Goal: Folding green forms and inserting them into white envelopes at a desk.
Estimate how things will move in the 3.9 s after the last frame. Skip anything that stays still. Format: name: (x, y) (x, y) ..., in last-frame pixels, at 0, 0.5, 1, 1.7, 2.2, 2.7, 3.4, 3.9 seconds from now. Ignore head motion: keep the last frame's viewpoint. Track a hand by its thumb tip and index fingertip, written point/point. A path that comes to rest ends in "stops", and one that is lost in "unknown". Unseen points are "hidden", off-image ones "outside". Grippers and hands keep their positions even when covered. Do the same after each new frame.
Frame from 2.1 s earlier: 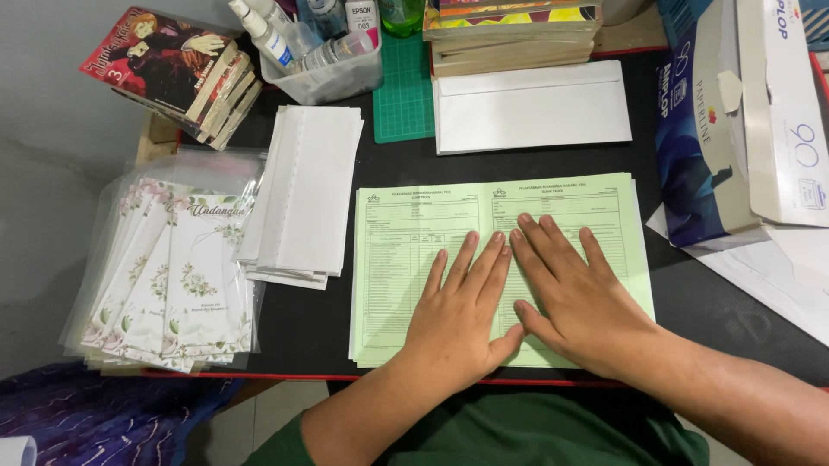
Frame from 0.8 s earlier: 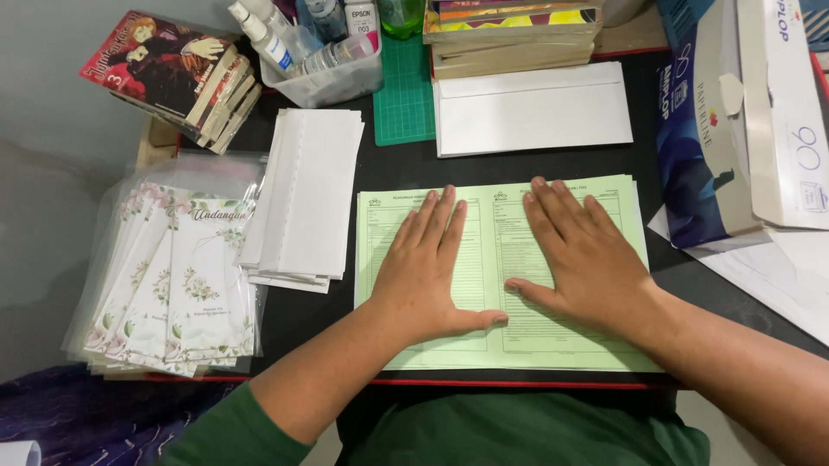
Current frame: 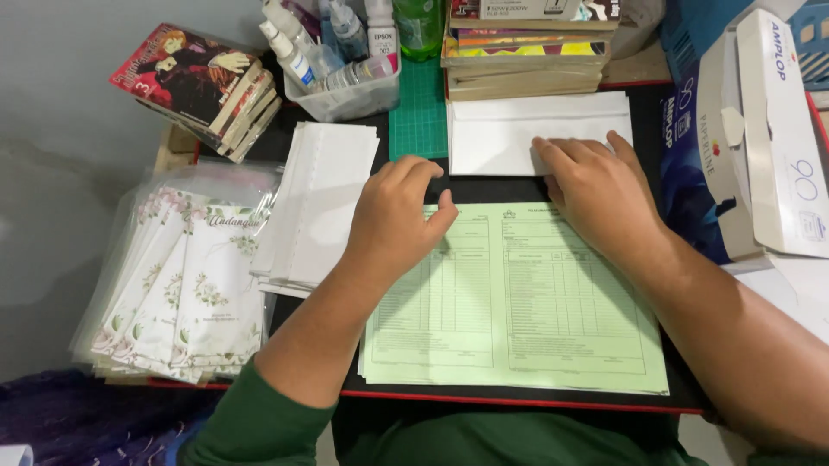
white envelope: (539, 133) (531, 174) (518, 183) (517, 168) (516, 174) (558, 152) (521, 165) (464, 178)
green printed form: hidden hidden hidden hidden hidden (460, 152) (571, 179) (570, 181)
left hand: (447, 195)/(441, 176) (447, 188)/(450, 175) (457, 211)/(444, 158) (465, 203)/(477, 193) (477, 213)/(484, 209) (426, 169)/(430, 168) (433, 205)/(440, 186) (415, 199)/(415, 150)
right hand: (551, 182)/(539, 145) (554, 186)/(550, 179) (555, 219)/(566, 199) (554, 215)/(544, 191) (554, 216)/(542, 191) (584, 194)/(575, 173) (567, 197)/(566, 193) (579, 202)/(567, 163)

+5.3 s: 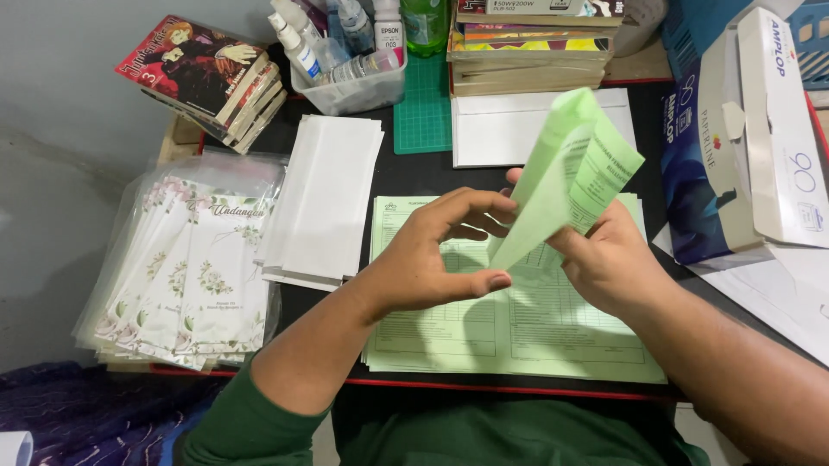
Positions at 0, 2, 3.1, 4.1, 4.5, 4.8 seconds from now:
green printed form: (563, 181) (529, 216) (504, 289) stops
left hand: (514, 286)/(514, 209) (338, 232)/(324, 245) (490, 339)/(484, 292) (501, 344)/(473, 231) (488, 308)/(435, 216) (512, 335)/(497, 231)
right hand: (527, 218)/(519, 188) (739, 213)/(766, 203) (548, 321)/(541, 260) (511, 327)/(519, 237) (541, 283)/(570, 214) (495, 303)/(502, 229)

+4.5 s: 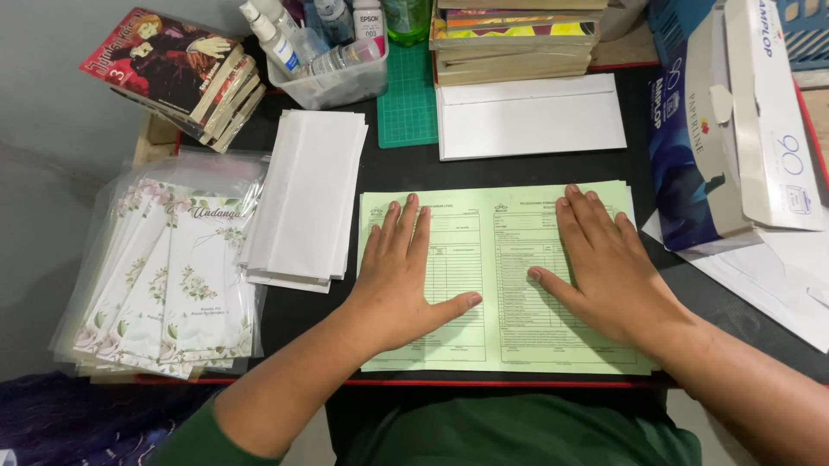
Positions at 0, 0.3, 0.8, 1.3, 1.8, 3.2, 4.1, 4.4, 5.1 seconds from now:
white envelope: (531, 116) (531, 116) (531, 116) (531, 116) (531, 116) (532, 154) (518, 144) (505, 151) (515, 156)
left hand: (480, 297)/(424, 205) (505, 323)/(487, 219) (469, 323)/(427, 212) (510, 386)/(526, 332) (516, 370)/(533, 325) (442, 176)/(439, 149) (440, 193)/(457, 183) (454, 199)/(457, 197) (456, 197)/(448, 183)
right hand: (533, 270)/(560, 199) (487, 292)/(493, 216) (540, 288)/(561, 200) (549, 224)/(554, 170) (551, 220)/(548, 180) (564, 160)/(543, 149) (541, 207)/(532, 184) stops

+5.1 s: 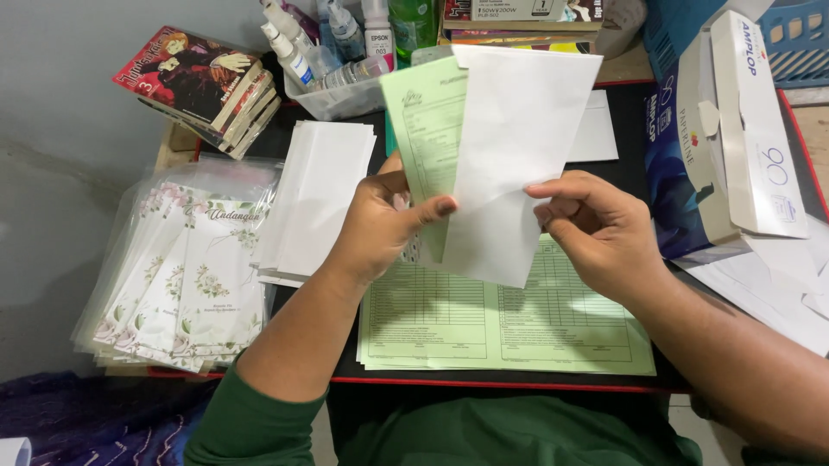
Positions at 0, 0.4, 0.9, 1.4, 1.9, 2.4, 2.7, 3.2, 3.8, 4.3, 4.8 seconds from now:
white envelope: (516, 163) (536, 137) (507, 154) (398, 178) (320, 198) stops
green printed form: (434, 155) (395, 138) (543, 190) (561, 174) (549, 173) (553, 186) (541, 194) (525, 160) (504, 158) (506, 121) (499, 280)
left hand: (460, 201)/(453, 189) (394, 163)/(407, 140) (423, 211)/(421, 186) (367, 179)/(363, 131) (311, 186)/(271, 138) (500, 258)/(480, 209) (485, 221)/(475, 211) (383, 149)/(383, 143) (361, 142)/(368, 137) (309, 136)/(313, 171) (386, 284)/(350, 214)
right hand: (543, 213)/(532, 188) (575, 187)/(554, 162) (553, 187)/(543, 188) (577, 179)/(563, 153) (546, 190)/(551, 158) (524, 216)/(521, 184) (535, 218)/(529, 186) (585, 183)/(593, 152) (631, 142)/(594, 122) (740, 112)/(719, 156) (629, 286)/(666, 199)

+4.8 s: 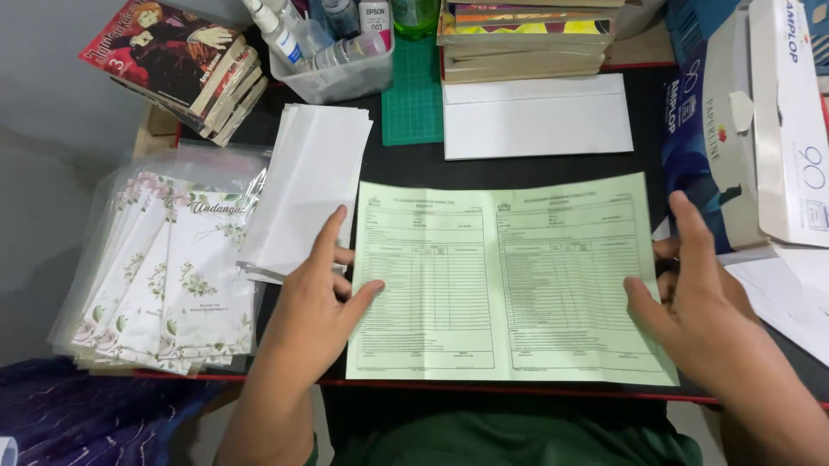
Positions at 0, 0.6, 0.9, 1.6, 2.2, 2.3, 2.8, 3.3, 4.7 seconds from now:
left hand: (378, 284)/(339, 208) (399, 283)/(360, 230) (518, 337)/(524, 273) (478, 340)/(419, 243) (498, 323)/(498, 226) (497, 325)/(490, 223) (481, 294)/(414, 205) (506, 363)/(470, 265) (474, 297)/(417, 203)
right hand: (636, 288)/(680, 195) (619, 294)/(652, 226) (515, 321)/(515, 251) (549, 327)/(578, 236) (501, 301)/(498, 221) (502, 302)/(499, 221) (535, 287)/(564, 206) (509, 349)/(527, 265) (555, 280)/(600, 193)

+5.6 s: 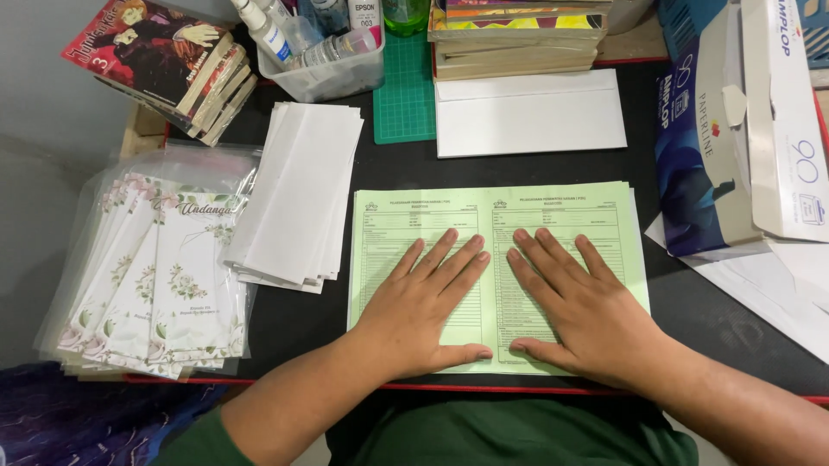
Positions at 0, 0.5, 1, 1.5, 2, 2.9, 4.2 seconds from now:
white envelope: (530, 114) (530, 114) (531, 114) (524, 130) (497, 194) (483, 132) (478, 127)
left hand: (490, 358)/(487, 253) (468, 332)/(442, 239) (413, 179)/(399, 164) (410, 160)/(405, 123) (462, 204)/(443, 136) (412, 170)/(431, 145) (396, 159)/(399, 151)
right hand: (511, 346)/(510, 253) (544, 328)/(540, 244) (534, 166)/(522, 123) (535, 139)/(525, 131) (506, 205)/(500, 219) (526, 183)/(516, 167) (524, 163)/(515, 157)

